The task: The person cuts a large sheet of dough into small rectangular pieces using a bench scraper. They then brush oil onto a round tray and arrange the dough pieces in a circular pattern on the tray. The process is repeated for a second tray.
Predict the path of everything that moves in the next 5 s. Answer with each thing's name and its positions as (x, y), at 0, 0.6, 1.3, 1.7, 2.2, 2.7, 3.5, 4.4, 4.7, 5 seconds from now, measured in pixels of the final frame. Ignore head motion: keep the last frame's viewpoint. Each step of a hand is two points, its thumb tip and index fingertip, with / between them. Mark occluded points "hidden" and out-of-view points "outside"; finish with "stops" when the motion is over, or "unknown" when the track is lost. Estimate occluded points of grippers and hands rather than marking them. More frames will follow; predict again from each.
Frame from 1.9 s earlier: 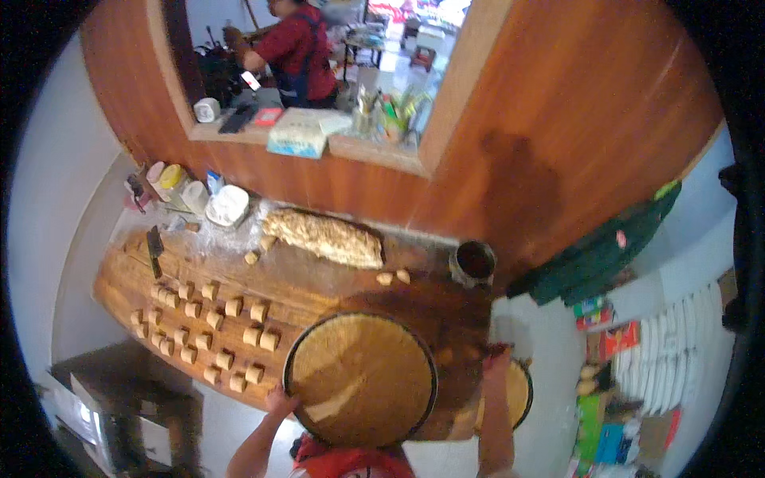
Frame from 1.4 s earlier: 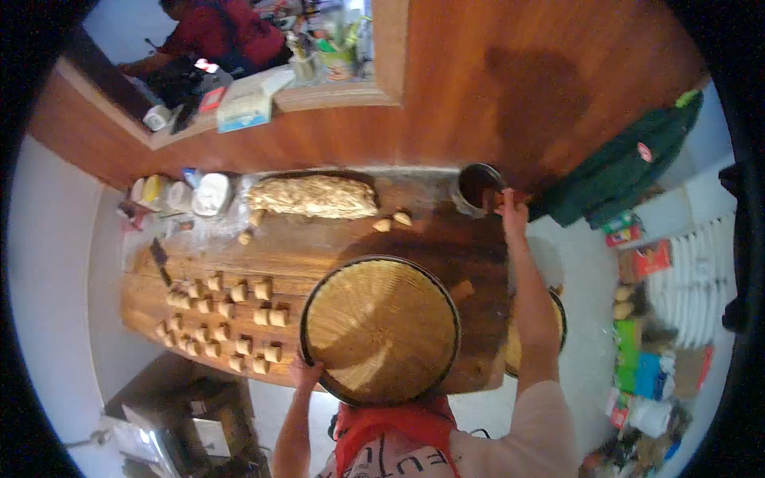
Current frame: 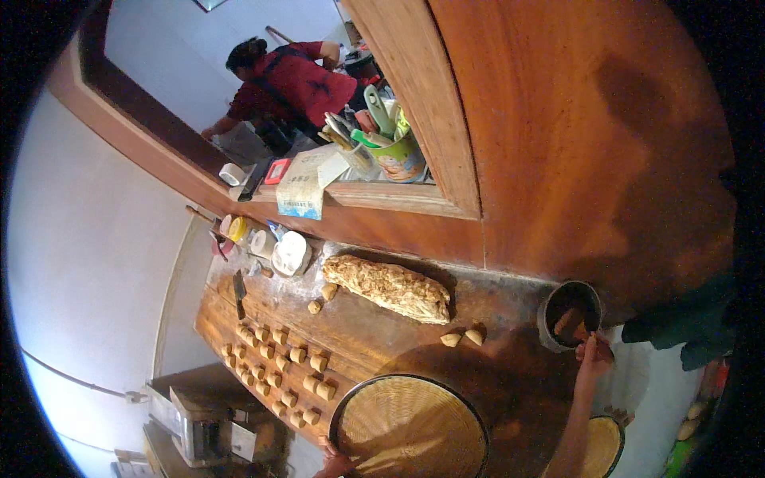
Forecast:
wooden-handled oil brush: (575, 326) (579, 327) (584, 320) (586, 320) (591, 311) (602, 301) (443, 404) (475, 420) (399, 457) (472, 422)
left hand: (361, 455)/(330, 438) (365, 466)/(324, 442) (356, 457)/(325, 431) (355, 452)/(339, 429) (366, 444)/(331, 420) (372, 446)/(339, 419) (374, 459)/(343, 426) (390, 436)/(391, 433) (386, 435)/(385, 432) (299, 465)/(307, 460)
right hand: (593, 337)/(591, 335) (593, 339)/(593, 337) (580, 319)/(586, 320) (583, 320)/(589, 320) (615, 319)/(601, 322) (614, 317)/(605, 311) (446, 405)/(449, 402) (474, 420)/(480, 418) (401, 468)/(402, 465) (465, 420)/(476, 420)

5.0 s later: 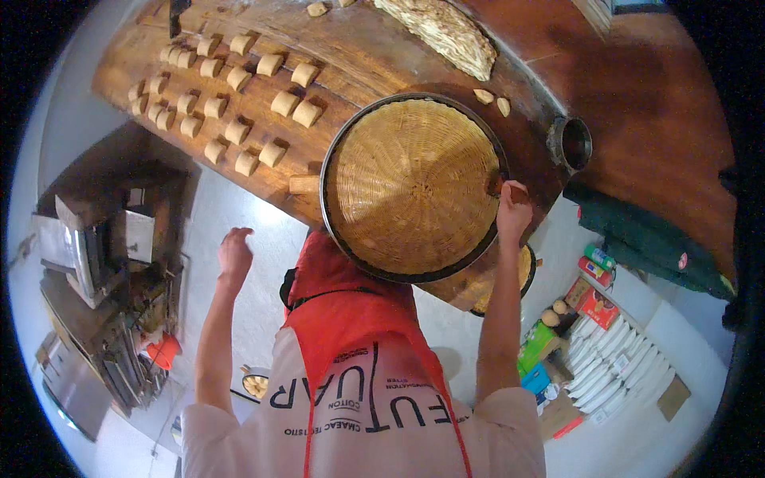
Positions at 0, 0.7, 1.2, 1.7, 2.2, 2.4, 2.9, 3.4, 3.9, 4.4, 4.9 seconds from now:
wooden-handled oil brush: (497, 185) (398, 156) (441, 204) (479, 222) (501, 200) (578, 160) (570, 157) (578, 160) (559, 169) (494, 219) (463, 258)
left hand: (241, 242)/(250, 231) (355, 248)/(351, 209) (344, 245)/(349, 206) (345, 253)/(345, 201) (329, 228)/(332, 206) (326, 232)/(326, 210) (326, 241)/(329, 208) (326, 238)/(329, 206) (334, 256)/(339, 206) (347, 251)/(345, 207) (351, 253)/(351, 207)
right hand: (496, 180)/(497, 186) (392, 169)/(395, 165) (437, 219)/(441, 213) (470, 234)/(472, 231) (512, 206)/(510, 205) (590, 171)/(586, 169) (575, 156)/(577, 158) (588, 177)/(585, 171) (574, 191)/(572, 186) (493, 230)/(495, 225) (456, 260)/(456, 260)

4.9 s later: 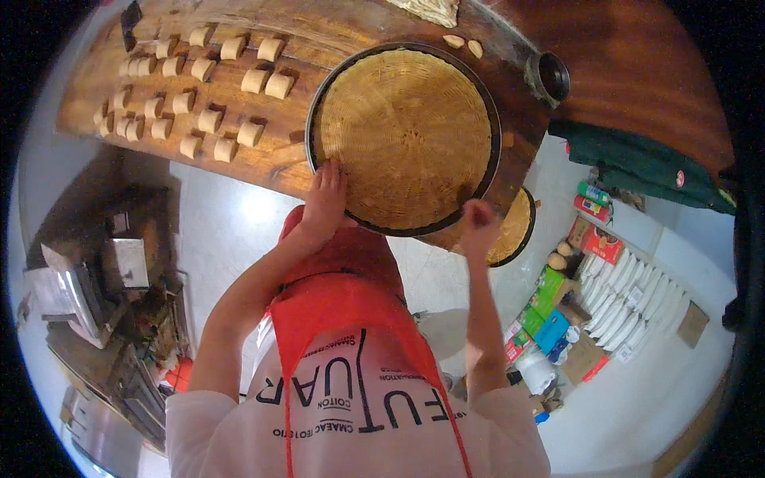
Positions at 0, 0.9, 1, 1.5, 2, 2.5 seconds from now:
wooden-handled oil brush: (466, 201) (344, 93) (340, 112) (486, 151) (331, 87) (431, 206)
left hand: (349, 221)/(341, 173) (351, 207)/(352, 186) (351, 208)/(351, 186) (343, 205)/(347, 186) (338, 203)/(339, 190) (345, 196)/(355, 177)
right hand: (460, 204)/(459, 205) (342, 105)/(346, 103) (338, 125)/(335, 122) (493, 152)/(493, 147) (328, 90)/(337, 97) (427, 222)/(430, 214)

